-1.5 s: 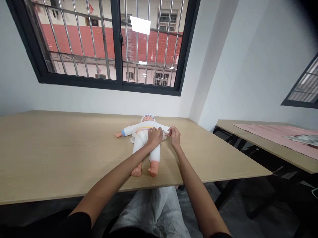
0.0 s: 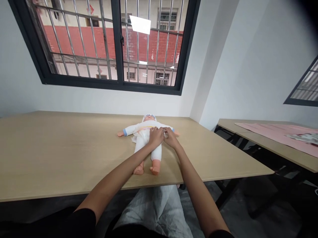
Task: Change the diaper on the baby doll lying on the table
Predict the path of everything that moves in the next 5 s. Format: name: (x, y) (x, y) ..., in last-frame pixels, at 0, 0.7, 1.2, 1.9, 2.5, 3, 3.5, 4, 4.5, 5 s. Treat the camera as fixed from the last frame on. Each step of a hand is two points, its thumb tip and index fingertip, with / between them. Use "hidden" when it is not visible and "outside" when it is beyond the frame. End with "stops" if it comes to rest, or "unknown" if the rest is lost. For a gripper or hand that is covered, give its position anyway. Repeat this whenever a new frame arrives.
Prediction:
left hand: (163, 131)/(164, 132) (162, 130)/(163, 132) (162, 130)/(162, 132) (164, 128)/(162, 126) (169, 140)/(165, 138) unknown
right hand: (165, 135)/(161, 131) (164, 133)/(163, 130) (163, 131)/(163, 130) (164, 130)/(165, 130) (172, 129)/(173, 130) (159, 127)/(158, 127) (158, 118)/(158, 119) (174, 129)/(172, 131) (165, 126)/(165, 126) (163, 125)/(160, 129)

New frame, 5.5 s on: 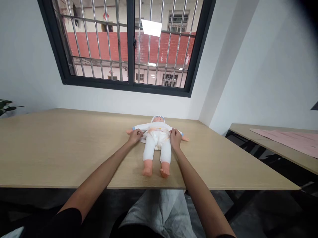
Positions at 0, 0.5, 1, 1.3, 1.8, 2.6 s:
right hand: (174, 129)/(170, 133) (174, 129)/(170, 132) (174, 129)/(170, 132) (173, 128)/(170, 132) (149, 134)/(146, 131) unknown

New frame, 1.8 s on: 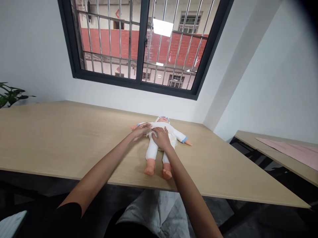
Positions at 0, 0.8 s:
left hand: (153, 128)/(152, 127) (145, 134)/(148, 130)

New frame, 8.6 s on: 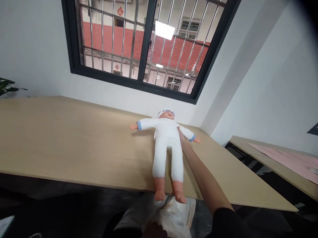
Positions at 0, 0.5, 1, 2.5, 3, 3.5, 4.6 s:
baby doll in white outfit: hidden hidden (166, 142) (165, 139) (169, 132) (167, 129) (170, 128)
white diaper with orange trim: hidden hidden (176, 222) (249, 175) (198, 167) (193, 169) (164, 162)

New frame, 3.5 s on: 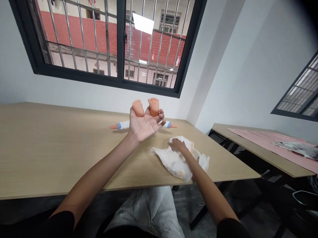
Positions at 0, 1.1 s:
white diaper with orange trim: (179, 159) (150, 157)
left hand: (140, 102)/(153, 104) (143, 91)/(158, 92)
right hand: (170, 141)/(172, 140) (140, 159)/(143, 146)

